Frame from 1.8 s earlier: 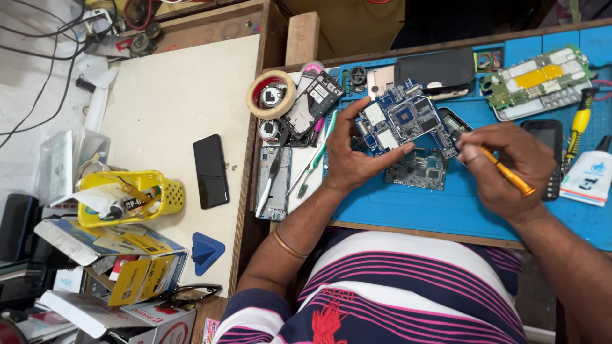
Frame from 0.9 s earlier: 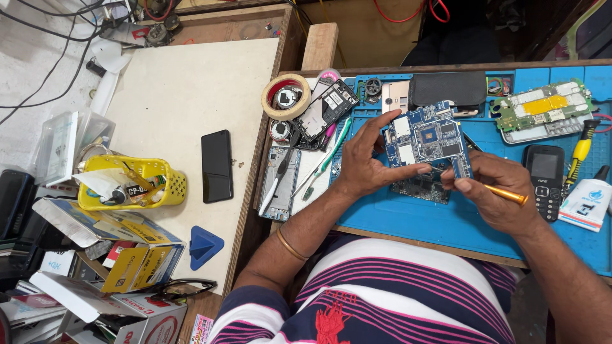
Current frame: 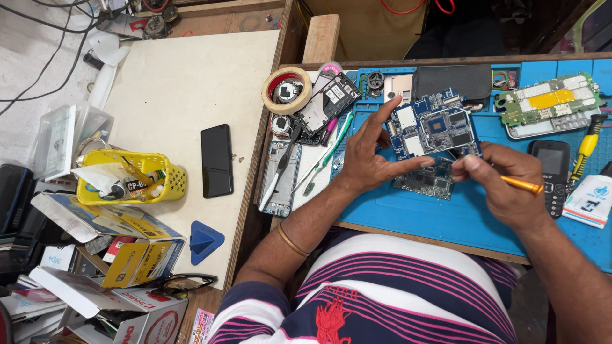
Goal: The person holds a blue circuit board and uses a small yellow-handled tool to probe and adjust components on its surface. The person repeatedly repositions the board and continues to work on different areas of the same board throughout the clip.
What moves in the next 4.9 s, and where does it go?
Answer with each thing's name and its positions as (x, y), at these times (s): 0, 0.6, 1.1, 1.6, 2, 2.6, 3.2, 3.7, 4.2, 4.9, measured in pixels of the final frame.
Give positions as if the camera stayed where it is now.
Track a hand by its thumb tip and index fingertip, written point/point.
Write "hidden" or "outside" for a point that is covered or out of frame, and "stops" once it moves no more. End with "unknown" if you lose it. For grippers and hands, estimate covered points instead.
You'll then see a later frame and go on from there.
blue circuit board: (435, 126) (438, 126) (432, 128) (436, 123) (433, 125) (431, 124) (428, 127) (430, 125) (426, 139) (459, 109)
small yellow-orange handled screwdriver: (512, 182) (520, 180) (514, 181) (522, 177) (521, 178) (521, 177) (522, 173) (523, 173) (524, 194) (561, 136)
left hand: (427, 169)/(397, 98) (427, 173)/(399, 102) (419, 176)/(395, 106) (426, 167)/(395, 102) (420, 166)/(390, 107) (424, 167)/(389, 101) (425, 179)/(394, 103) (425, 173)/(397, 102) (422, 185)/(393, 115) (451, 148)/(427, 82)
right hand: (470, 161)/(457, 165) (479, 155)/(464, 165) (470, 163)/(458, 168) (476, 150)/(466, 165) (473, 150)/(466, 167) (473, 155)/(464, 169) (476, 152)/(464, 171) (477, 154)/(465, 171) (472, 173)/(469, 185) (523, 117)/(525, 111)

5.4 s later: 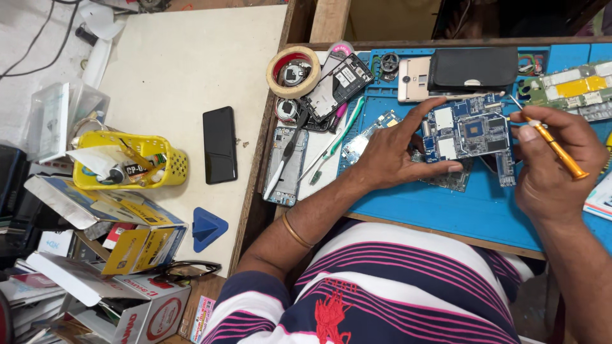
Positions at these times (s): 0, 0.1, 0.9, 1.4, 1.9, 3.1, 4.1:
blue circuit board: (470, 131) (467, 128) (452, 119) (452, 127) (452, 130) (444, 133) (442, 128)
small yellow-orange handled screwdriver: (555, 146) (549, 144) (521, 164) (498, 157) (505, 159) (488, 166) (479, 173)
left hand: (453, 172)/(441, 96) (452, 168)/(438, 93) (442, 155)/(423, 87) (439, 162)/(428, 95) (441, 168)/(430, 104) (435, 167)/(420, 109) (434, 162)/(418, 104)
right hand: (522, 128)/(530, 110) (517, 131)/(525, 112) (505, 153)/(511, 133) (481, 146)/(487, 136) (484, 148)/(492, 137) (466, 154)/(471, 146) (456, 165)/(460, 155)

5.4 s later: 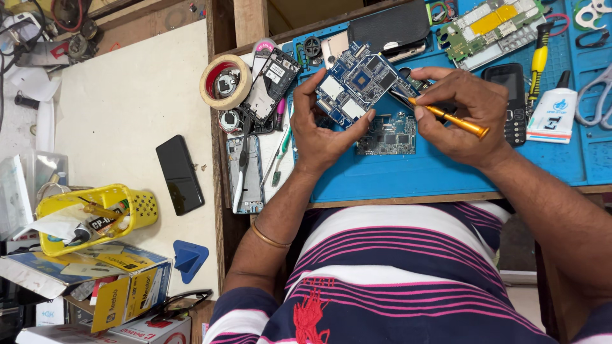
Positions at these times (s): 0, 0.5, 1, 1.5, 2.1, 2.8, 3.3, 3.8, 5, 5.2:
blue circuit board: (360, 83) (360, 81) (361, 82) (364, 79) (378, 91) (383, 93) (377, 81) (377, 80) (363, 72) (362, 72)
small yellow-orange handled screwdriver: (447, 117) (442, 114) (449, 107) (454, 101) (449, 102) (434, 108) (452, 95) (449, 98) (441, 106) (442, 108)
left hand: (371, 117)/(326, 72) (373, 116)/(325, 70) (372, 116)/(325, 70) (374, 113)/(328, 63) (382, 127)/(345, 74) (386, 128)/(354, 75) (383, 119)/(341, 62) (384, 120)/(338, 62) (371, 106)/(323, 60) (371, 107)/(324, 59)
right hand: (416, 108)/(420, 103) (416, 106)/(420, 97) (420, 97)/(427, 93) (426, 89)/(431, 84) (423, 92)/(427, 85) (410, 101)/(412, 94) (429, 89)/(426, 80) (420, 91)/(414, 86) (404, 104)/(415, 86) (404, 104)/(415, 86)

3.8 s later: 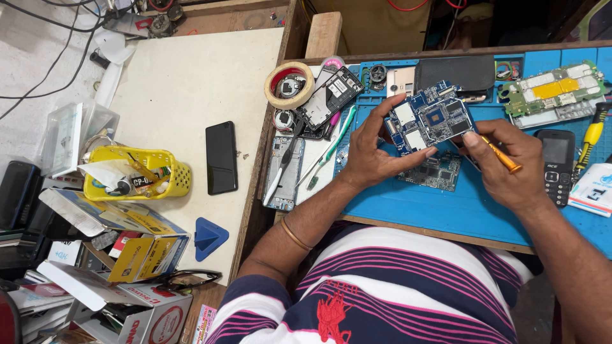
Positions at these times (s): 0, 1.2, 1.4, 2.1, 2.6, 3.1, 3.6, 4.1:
blue circuit board: (432, 119) (420, 110) (419, 110) (421, 111) (424, 113) (432, 133) (449, 137) (440, 117)
small yellow-orange handled screwdriver: (496, 151) (485, 157) (486, 159) (485, 161) (487, 167) (488, 146) (502, 139) (497, 152)
left hand: (430, 156)/(402, 96) (421, 141)/(387, 91) (421, 142)/(388, 91) (422, 143)/(391, 91) (423, 151)/(393, 93) (428, 172)/(410, 104) (431, 174)/(423, 105) (434, 156)/(410, 92)
right hand: (470, 138)/(464, 133) (451, 147)/(464, 134) (451, 147)/(464, 134) (452, 152)/(466, 142) (453, 150)/(460, 142) (457, 146)/(469, 120) (470, 139)/(480, 110) (483, 143)/(488, 126)

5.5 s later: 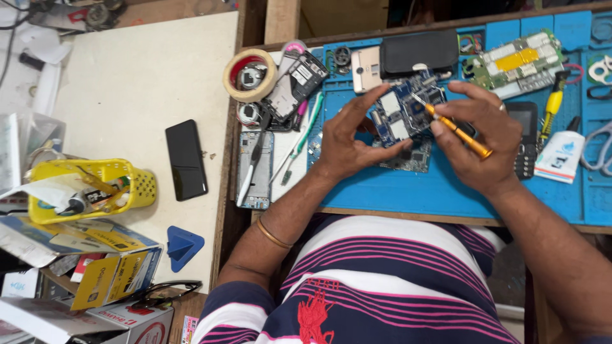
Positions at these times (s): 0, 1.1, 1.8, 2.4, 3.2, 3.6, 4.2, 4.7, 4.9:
blue circuit board: (409, 110) (410, 101) (423, 115) (413, 101) (407, 96) (403, 93) (406, 96) stops
small yellow-orange handled screwdriver: (457, 131) (451, 147) (438, 150) (437, 160) (453, 137) (447, 144) (454, 143) (458, 141) (464, 134)
left hand: (407, 146)/(387, 84) (407, 140)/(383, 76) (412, 150)/(399, 88) (406, 139)/(387, 77) (404, 136)/(374, 72) (403, 132)/(371, 69) (404, 134)/(373, 70) (405, 134)/(377, 72) (406, 134)/(378, 73)
right hand: (436, 121)/(442, 108) (429, 137)/(428, 129) (415, 144)/(414, 135) (415, 152)/(412, 143) (434, 128)/(434, 118) (429, 136)/(427, 125) (433, 130)/(434, 122) (439, 129)/(439, 120) (446, 120)/(443, 112)

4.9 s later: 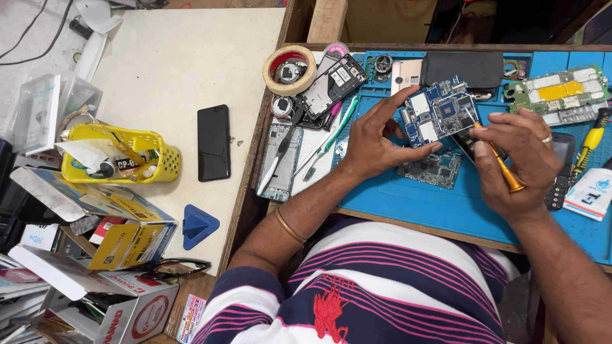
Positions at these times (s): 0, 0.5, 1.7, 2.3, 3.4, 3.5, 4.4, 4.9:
blue circuit board: (444, 113) (442, 109) (428, 92) (439, 101) (452, 105) (452, 105) (442, 107) (442, 105)
small yellow-orange handled screwdriver: (496, 158) (542, 149) (516, 153) (529, 147) (534, 145) (534, 145) (521, 150) (513, 150)
left hand: (435, 150)/(418, 86) (433, 149)/(412, 83) (413, 127)/(398, 80) (430, 141)/(406, 78) (433, 155)/(413, 83) (435, 155)/(413, 82) (426, 154)/(407, 83) (432, 151)/(407, 83)
right hand: (480, 142)/(478, 133) (524, 120)/(517, 113) (490, 131)/(486, 128) (502, 121)/(482, 125) (504, 119)/(488, 132) (504, 121)/(488, 132) (488, 135)/(472, 144) (484, 128)/(475, 133)

